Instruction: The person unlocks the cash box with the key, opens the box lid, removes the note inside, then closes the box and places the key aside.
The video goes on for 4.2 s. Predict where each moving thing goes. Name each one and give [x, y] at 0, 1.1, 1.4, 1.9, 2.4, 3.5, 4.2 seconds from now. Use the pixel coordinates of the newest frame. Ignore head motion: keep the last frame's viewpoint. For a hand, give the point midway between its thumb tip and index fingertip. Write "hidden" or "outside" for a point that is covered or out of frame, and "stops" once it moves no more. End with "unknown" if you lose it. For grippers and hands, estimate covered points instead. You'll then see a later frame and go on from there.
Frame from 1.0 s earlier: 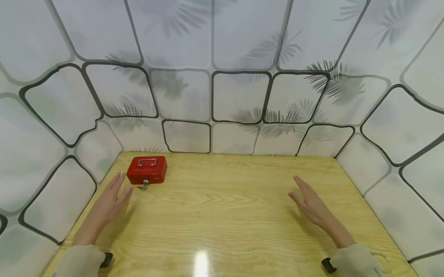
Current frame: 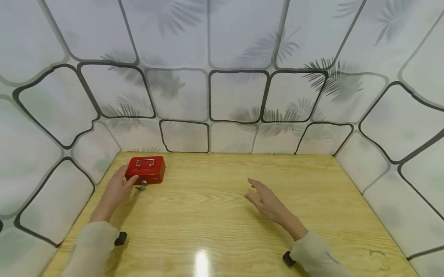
red metal cash box: [146, 169] [148, 170] [154, 173] [167, 178] [181, 184] [200, 185] [216, 184]
small silver keys on a ring: [142, 187] [142, 188] [149, 191] [162, 197] [175, 203] [196, 205] [213, 204]
left hand: [134, 168] [140, 170] [146, 174] [158, 179] [171, 185] [190, 186] [206, 186]
right hand: [247, 186] [219, 184] [212, 183] [207, 185] [201, 183] [210, 186] [230, 184]

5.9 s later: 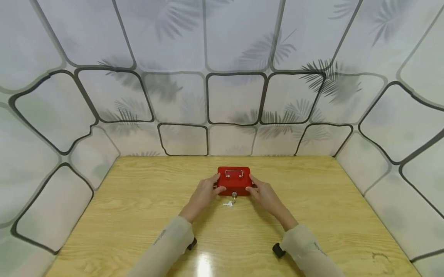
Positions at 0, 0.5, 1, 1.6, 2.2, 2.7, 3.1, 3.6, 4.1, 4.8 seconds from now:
right hand: [247, 181] [248, 181] [248, 180] [245, 187] [235, 199] stops

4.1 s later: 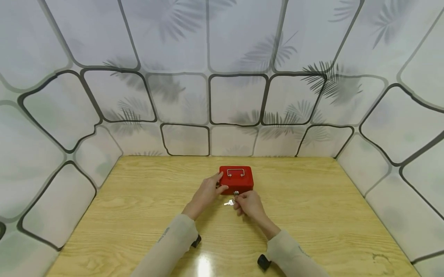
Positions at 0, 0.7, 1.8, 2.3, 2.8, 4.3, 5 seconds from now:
right hand: [235, 201] [234, 199] [235, 199] [241, 198] [257, 186] [249, 178] [249, 175]

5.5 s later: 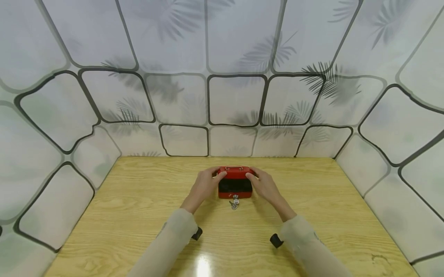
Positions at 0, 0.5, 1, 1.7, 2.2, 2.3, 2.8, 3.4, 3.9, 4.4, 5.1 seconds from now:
left hand: [224, 169] [223, 162] [221, 158] [220, 162] [217, 164] [217, 164] [218, 164] [218, 171] [219, 177] [221, 180] [223, 182]
right hand: [248, 170] [246, 163] [246, 158] [247, 155] [248, 155] [249, 155] [254, 157] [251, 169] [248, 178] [246, 182] [244, 183]

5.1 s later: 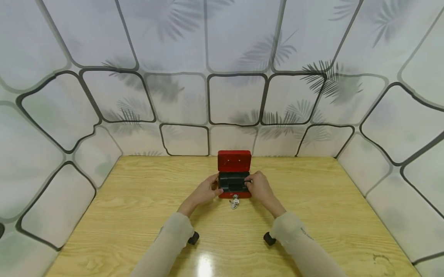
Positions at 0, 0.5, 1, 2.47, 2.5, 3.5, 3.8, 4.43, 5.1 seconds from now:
black plastic coin tray: [234, 182] [234, 181] [234, 180] [260, 179] [261, 179] [274, 172] [271, 171] [267, 168] [266, 166]
right hand: [245, 183] [246, 181] [246, 178] [272, 178] [273, 178] [285, 172] [283, 171] [279, 168] [278, 165]

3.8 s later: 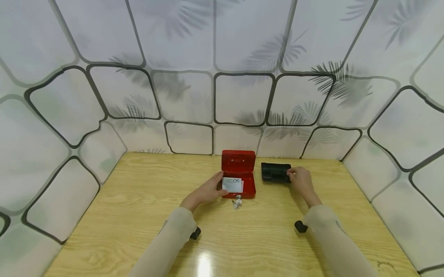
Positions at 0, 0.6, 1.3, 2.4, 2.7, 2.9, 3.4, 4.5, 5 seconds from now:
right hand: [288, 172] [284, 169] [282, 167] [266, 163] [255, 168] [248, 172] [240, 180] [240, 187] [240, 188]

